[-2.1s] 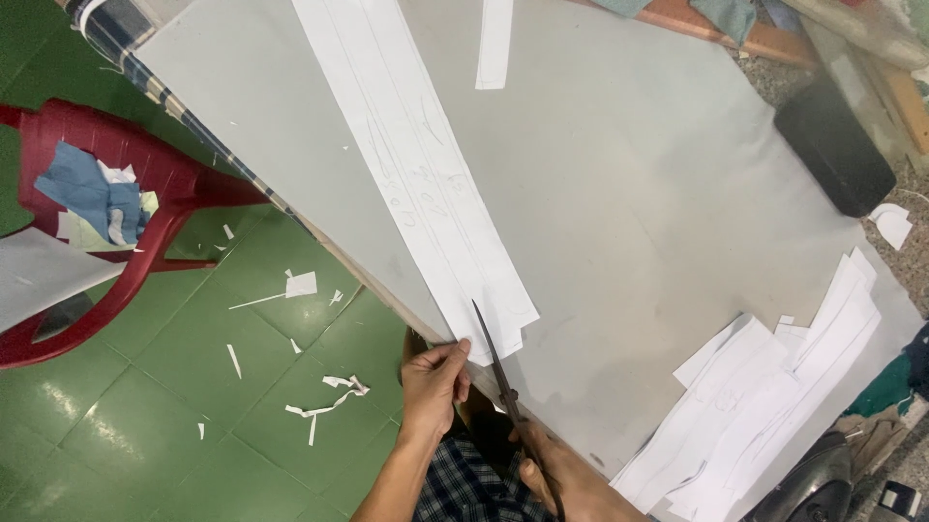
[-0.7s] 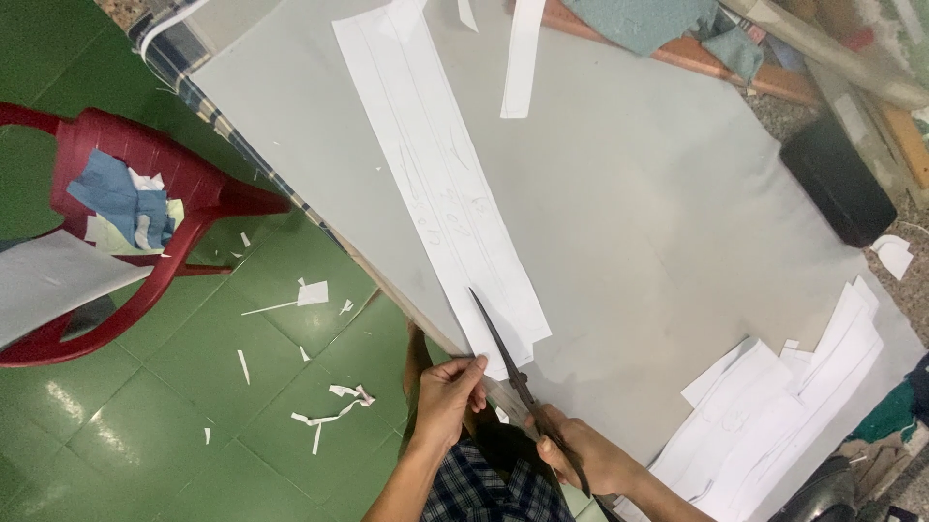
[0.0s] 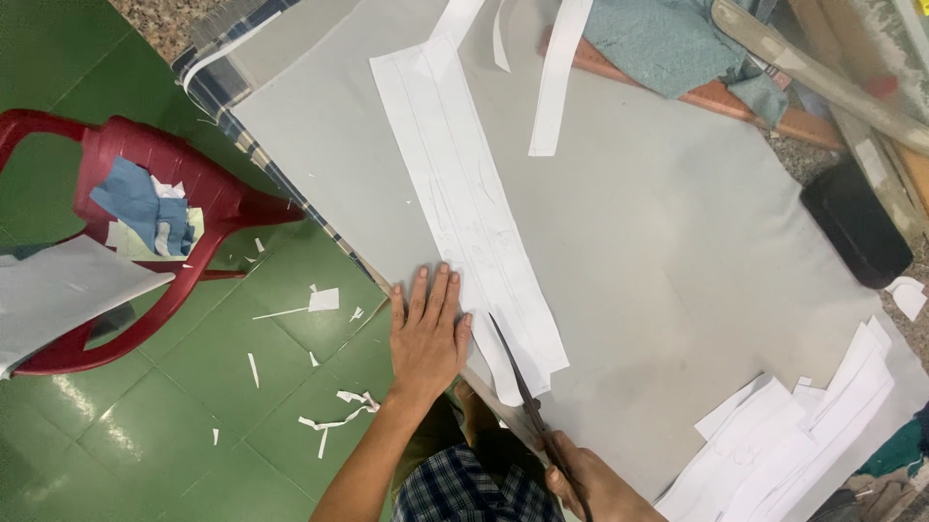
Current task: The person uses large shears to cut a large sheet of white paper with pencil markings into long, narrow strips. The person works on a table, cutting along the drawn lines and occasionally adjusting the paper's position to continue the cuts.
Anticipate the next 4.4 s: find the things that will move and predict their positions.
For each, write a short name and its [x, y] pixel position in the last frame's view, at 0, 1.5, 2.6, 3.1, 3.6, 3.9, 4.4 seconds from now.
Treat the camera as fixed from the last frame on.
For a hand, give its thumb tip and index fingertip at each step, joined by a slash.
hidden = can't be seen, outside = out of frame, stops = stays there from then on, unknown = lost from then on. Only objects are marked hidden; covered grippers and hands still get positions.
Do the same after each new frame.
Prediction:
large black shears: [533, 406] [504, 349] [492, 328] [478, 291] [475, 277] [465, 259] [459, 242]
pencil-marked white paper sheet: [467, 218] [465, 213] [464, 210] [463, 207] [457, 205] [455, 198] [452, 196]
left hand: [471, 317]/[455, 272] [462, 314]/[449, 272] [442, 232]/[427, 184] [441, 233]/[426, 184] [439, 229]/[424, 183] [407, 157]/[392, 111] [409, 147]/[395, 99]
right hand: [544, 465]/[530, 455] [512, 407]/[504, 408] [495, 375]/[493, 398] [478, 342]/[476, 349] [475, 321]/[473, 341] [468, 301]/[467, 321] [457, 279]/[464, 315]

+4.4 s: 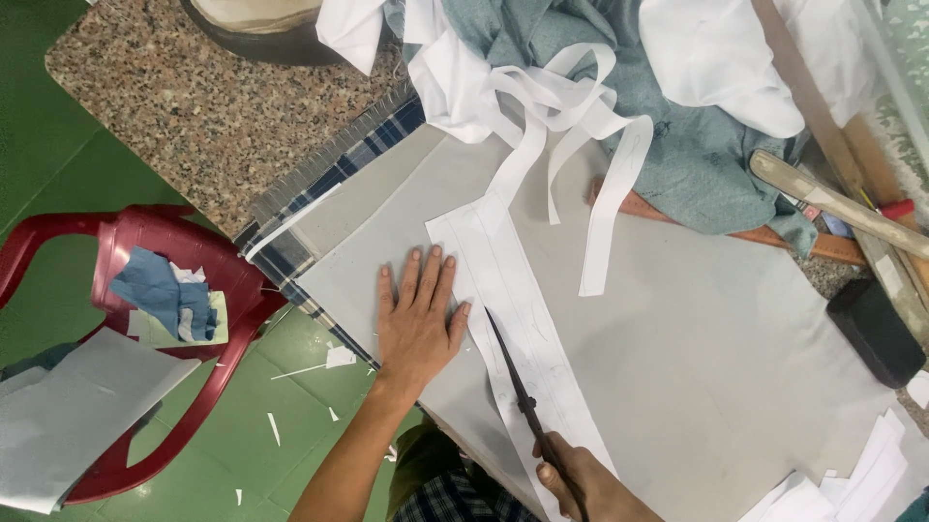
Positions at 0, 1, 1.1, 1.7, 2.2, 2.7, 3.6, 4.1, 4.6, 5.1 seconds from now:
large black shears: [525, 403] [510, 364] [503, 354] [501, 350] [500, 341] [500, 343] [493, 316] [494, 314] [514, 324] [527, 366]
pencil-marked white paper sheet: [515, 355] [518, 350] [523, 353] [521, 345] [525, 340] [523, 341] [521, 335] [525, 335] [537, 338] [537, 338]
left hand: [469, 305]/[452, 256] [465, 306]/[445, 257] [465, 307]/[443, 257] [465, 296]/[439, 244] [462, 287]/[440, 235] [462, 286]/[439, 233] [464, 282]/[436, 228] [462, 281]/[435, 227] [450, 281]/[412, 224] [435, 266]/[419, 220]
right hand: [538, 463]/[535, 474] [520, 421]/[511, 418] [513, 410]/[507, 408] [510, 406]/[505, 408] [507, 399]/[497, 399] [509, 396]/[505, 396] [501, 371]/[495, 370] [502, 366]/[503, 376] [523, 379]/[519, 387] [562, 412]/[543, 417]

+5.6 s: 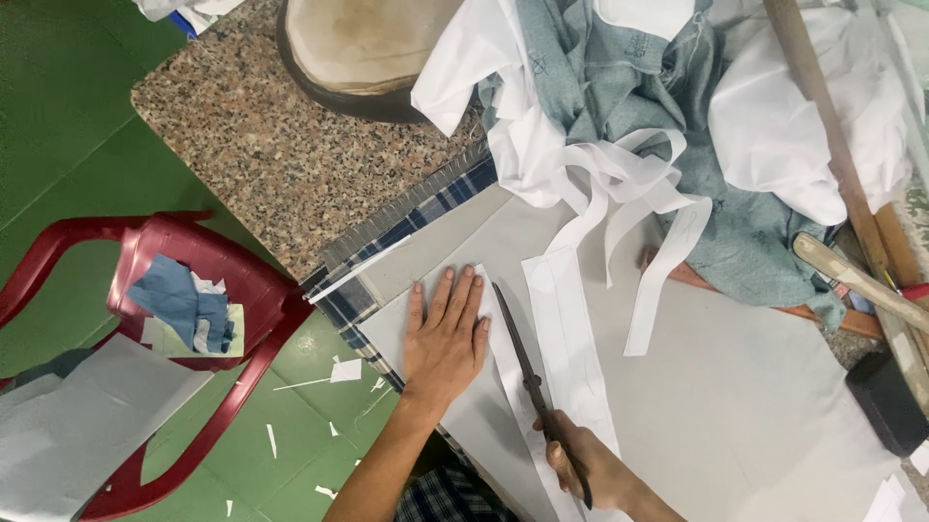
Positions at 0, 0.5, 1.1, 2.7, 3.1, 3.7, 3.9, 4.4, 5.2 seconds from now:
large black shears: [533, 383] [530, 381] [597, 411] hidden outside outside outside outside outside
pencil-marked white paper sheet: [579, 389] [579, 389] [579, 389] [567, 403] [575, 418] [568, 406] stops
narrow white paper strip: [520, 399] [518, 403] [457, 345] [447, 321] stops
left hand: [488, 321]/[480, 275] [489, 323]/[480, 276] [451, 250]/[428, 202] [592, 368]/[569, 320] outside outside outside outside outside
right hand: [550, 441]/[532, 437] [539, 443]/[531, 434] [601, 483]/[585, 462] unknown

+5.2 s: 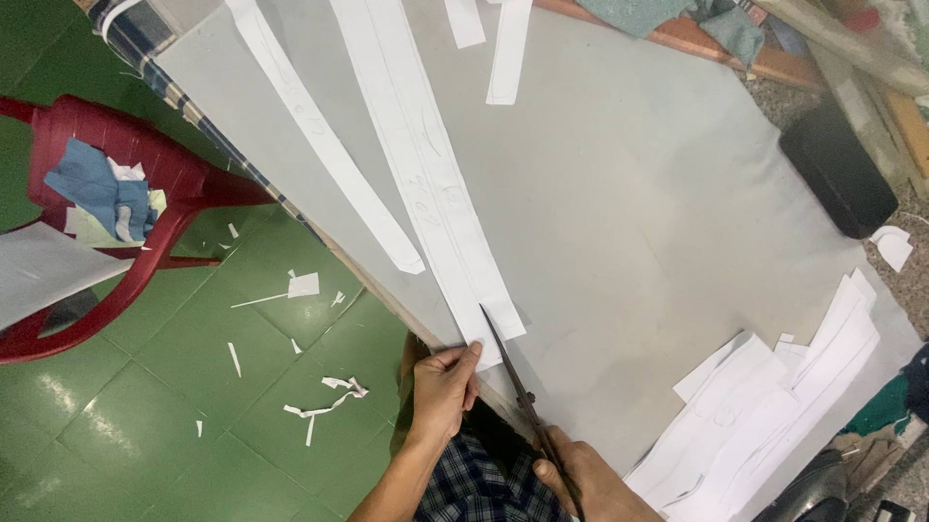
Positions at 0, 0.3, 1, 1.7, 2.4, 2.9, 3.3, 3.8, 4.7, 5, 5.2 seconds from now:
large black shears: [525, 400] [522, 384] [505, 362] [489, 332] [476, 306] [466, 283] [466, 279] [440, 224] [422, 183] stops
pencil-marked white paper sheet: [425, 171] [425, 176] [425, 173] [422, 169] [417, 164] [419, 158] [419, 148] [416, 136] [405, 115] [404, 109] [403, 108]
left hand: [478, 346]/[484, 358] [479, 346]/[482, 365] [440, 260]/[422, 213] [437, 259]/[420, 212] [433, 259]/[417, 212] [406, 179]/[392, 130] [406, 180]/[393, 129] [405, 179]/[392, 130] [365, 77]/[352, 25] stops
right hand: [532, 461]/[530, 465] [541, 447]/[527, 431] [515, 415]/[502, 405] [492, 387]/[490, 395] [477, 361]/[490, 379] [467, 334]/[480, 361] [460, 325]/[471, 353] [434, 272]/[452, 301] [415, 229]/[442, 266] [410, 222]/[433, 263] [409, 225]/[428, 264]

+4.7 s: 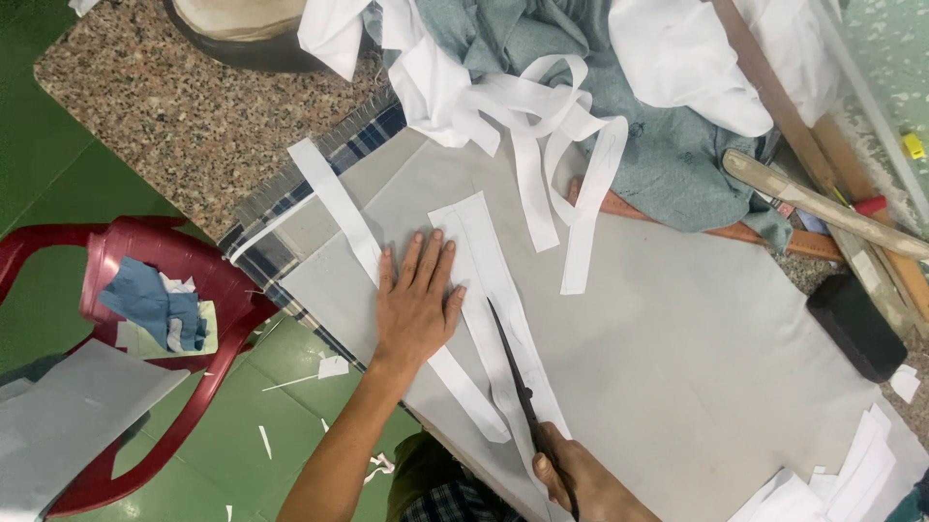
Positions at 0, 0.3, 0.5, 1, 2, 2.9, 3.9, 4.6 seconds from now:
large black shears: [524, 394] [519, 384] [519, 386] [506, 353] [502, 338] [493, 309] [495, 295] [640, 446]
pencil-marked white paper sheet: [507, 334] [506, 329] [506, 329] [510, 329] [509, 319] [505, 311] [518, 325] [516, 334]
narrow white paper strip: hidden hidden hidden hidden hidden [486, 345] [492, 363] [415, 284]
left hand: [463, 288]/[450, 242] [464, 288]/[450, 242] [464, 288]/[451, 240] [458, 282]/[446, 237] [454, 260]/[446, 213] [453, 262]/[445, 213] [458, 265]/[443, 214] [503, 254]/[481, 198]
right hand: [531, 455]/[549, 476] [522, 441]/[535, 464] [520, 442]/[529, 462] [512, 412]/[521, 423] [503, 393]/[517, 414] [492, 360]/[503, 375] [503, 345]/[514, 363] [616, 515]/[614, 493]

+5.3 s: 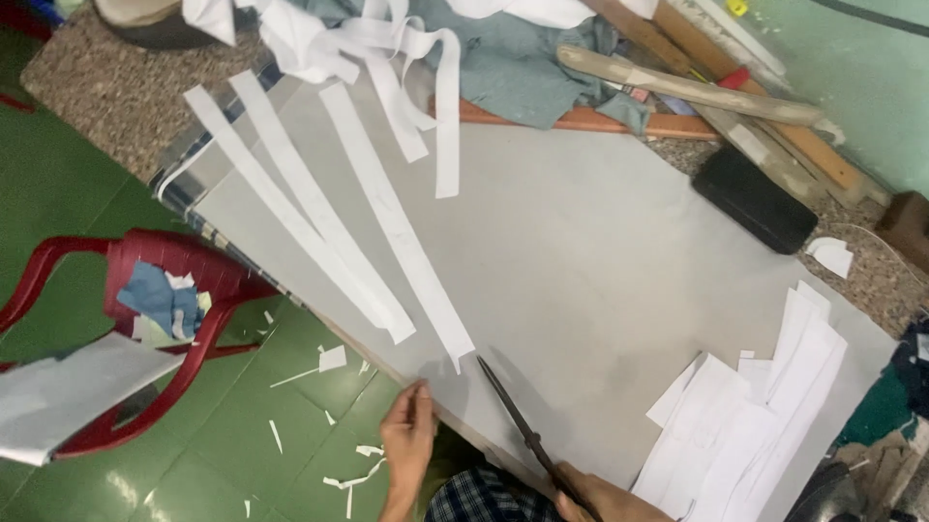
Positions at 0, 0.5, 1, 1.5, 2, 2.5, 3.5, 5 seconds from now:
large black shears: [533, 439] [540, 463] [514, 446] [518, 444] [522, 443] [513, 418] [504, 411] [490, 383]
pencil-marked white paper sheet: [396, 225] [427, 264] stops
left hand: [425, 398]/[429, 383] [469, 389]/[478, 398] [474, 389]/[479, 401] [475, 390]/[482, 399] [475, 391]/[483, 398] [476, 390]/[482, 398] [476, 391]/[482, 400] [432, 299]/[422, 260]
right hand: [555, 495]/[543, 477] [564, 518]/[544, 507] [514, 506]/[506, 476] [522, 498]/[518, 487] [526, 494]/[523, 487] [528, 470]/[520, 465] [507, 461]/[511, 470] [487, 425]/[492, 438]

